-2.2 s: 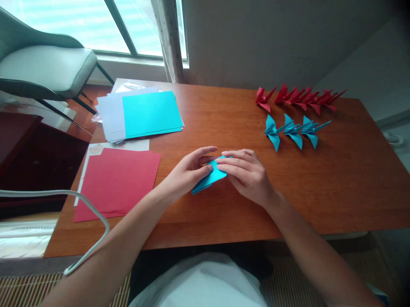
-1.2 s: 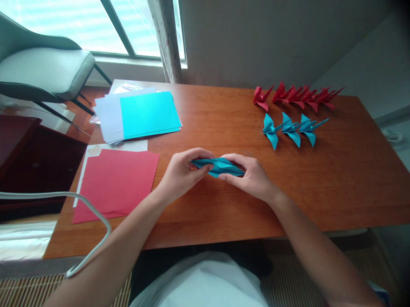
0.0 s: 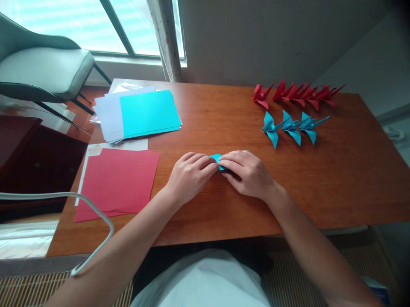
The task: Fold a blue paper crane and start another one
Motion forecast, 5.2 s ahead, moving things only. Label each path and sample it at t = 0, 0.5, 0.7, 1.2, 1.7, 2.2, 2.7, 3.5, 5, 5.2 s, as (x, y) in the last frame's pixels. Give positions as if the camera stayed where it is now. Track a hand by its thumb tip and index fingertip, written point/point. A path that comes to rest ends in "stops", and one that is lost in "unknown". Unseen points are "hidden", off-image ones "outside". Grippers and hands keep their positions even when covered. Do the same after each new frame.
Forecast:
right hand: (225, 171)/(217, 166) (228, 172)/(222, 172) (227, 171)/(220, 169) (227, 170)/(221, 171) (224, 170)/(221, 170) (224, 165)/(225, 168) (225, 163)/(226, 166) (226, 163)/(226, 166) (235, 166)/(225, 165) (235, 166)/(225, 164)

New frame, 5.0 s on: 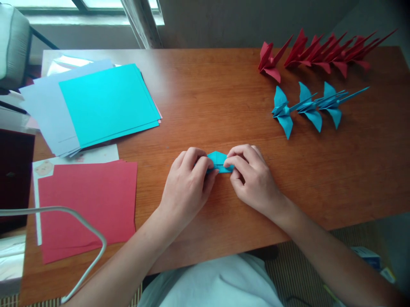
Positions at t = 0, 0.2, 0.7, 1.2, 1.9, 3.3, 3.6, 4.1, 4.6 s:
partly folded blue paper crane: (218, 163) (218, 163) (217, 162) (218, 163) (218, 164) (207, 174) (212, 171) (217, 172) (216, 171)
left hand: (213, 169)/(212, 171) (213, 169)/(212, 170) (209, 168)/(213, 168) (206, 171)/(214, 166) (216, 175)/(216, 167) (202, 169)/(202, 168) (204, 171)/(209, 167) (207, 179)/(217, 169) (207, 180)/(216, 172)
right hand: (238, 169)/(225, 170) (238, 169)/(225, 169) (226, 167)/(225, 170) (230, 167)/(224, 169) (230, 167)/(222, 164) (220, 184)/(208, 176) (224, 175)/(222, 171) (228, 173)/(222, 174) (225, 181)/(223, 178)

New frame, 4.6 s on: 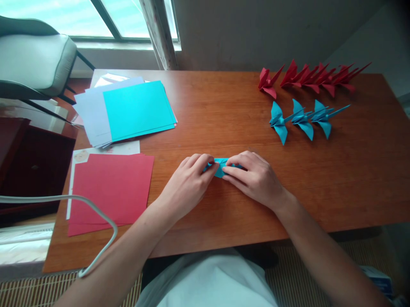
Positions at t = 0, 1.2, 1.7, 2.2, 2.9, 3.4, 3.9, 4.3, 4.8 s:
left hand: (211, 174)/(219, 169) (213, 170)/(216, 172) (214, 169)/(215, 172) stops
right hand: (227, 176)/(225, 174) (227, 172)/(225, 172) (228, 166)/(228, 171) (228, 166)/(228, 170) (228, 166)/(227, 169) (228, 166)/(227, 170) (226, 167)/(226, 168) (237, 170)/(225, 167) (225, 167)/(223, 168)

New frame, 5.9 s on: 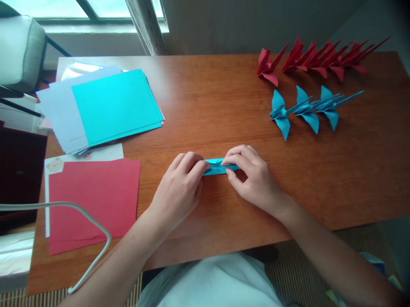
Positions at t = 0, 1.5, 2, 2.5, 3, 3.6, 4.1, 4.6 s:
partly folded blue paper crane: (215, 166) (199, 117) (209, 134) (214, 126) (214, 128) (221, 129) (230, 143) (231, 147)
left hand: (198, 173)/(211, 170) (215, 133)/(219, 133) (217, 141)/(219, 145) (218, 133)/(214, 140) (218, 135)/(215, 144) (228, 144)/(223, 150) (241, 159)/(237, 162) (242, 163)/(234, 167)
right hand: (230, 168)/(222, 168) (221, 116)/(217, 117) (213, 135)/(212, 134) (217, 127)/(214, 129) (217, 128)/(215, 134) (225, 126)/(209, 131) (225, 136)/(195, 145) (263, 96)/(222, 110)

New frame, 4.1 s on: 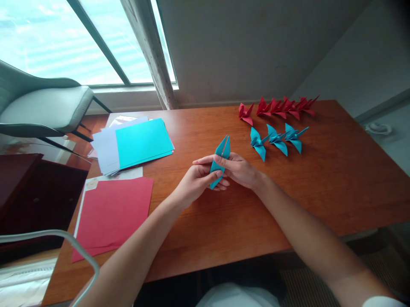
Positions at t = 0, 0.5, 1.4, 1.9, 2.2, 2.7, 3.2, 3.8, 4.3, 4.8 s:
partly folded blue paper crane: (220, 163) (220, 165) (221, 156) (208, 154) (209, 155) (208, 157) (207, 155) (208, 155) (208, 153) (205, 154)
left hand: (227, 173)/(227, 178) (227, 175)/(225, 181) (215, 165)/(218, 166) (211, 159)/(209, 161) (212, 162)/(210, 159) (210, 164)/(211, 166) (211, 163)/(213, 164) (211, 162)/(215, 163) (209, 161)/(211, 162) (206, 160)/(209, 159)
right hand: (215, 158)/(197, 165) (234, 135)/(214, 143) (218, 151)/(219, 159) (220, 145)/(218, 152) (212, 156)/(216, 154) (214, 161)/(213, 162) (214, 160)/(211, 160) stops

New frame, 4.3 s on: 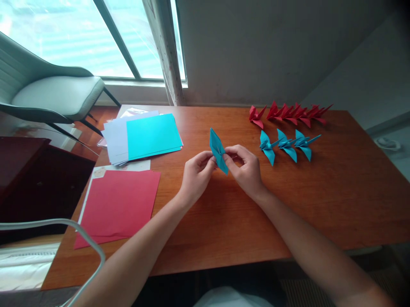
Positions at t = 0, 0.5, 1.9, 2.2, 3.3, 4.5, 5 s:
left hand: (220, 159)/(221, 160) (217, 158)/(219, 157) stops
right hand: (223, 156)/(221, 154) (225, 157)/(221, 156) (224, 157)/(221, 156) (225, 157)/(221, 155) (225, 157)/(222, 155) (225, 160)/(220, 158) (227, 162)/(221, 163)

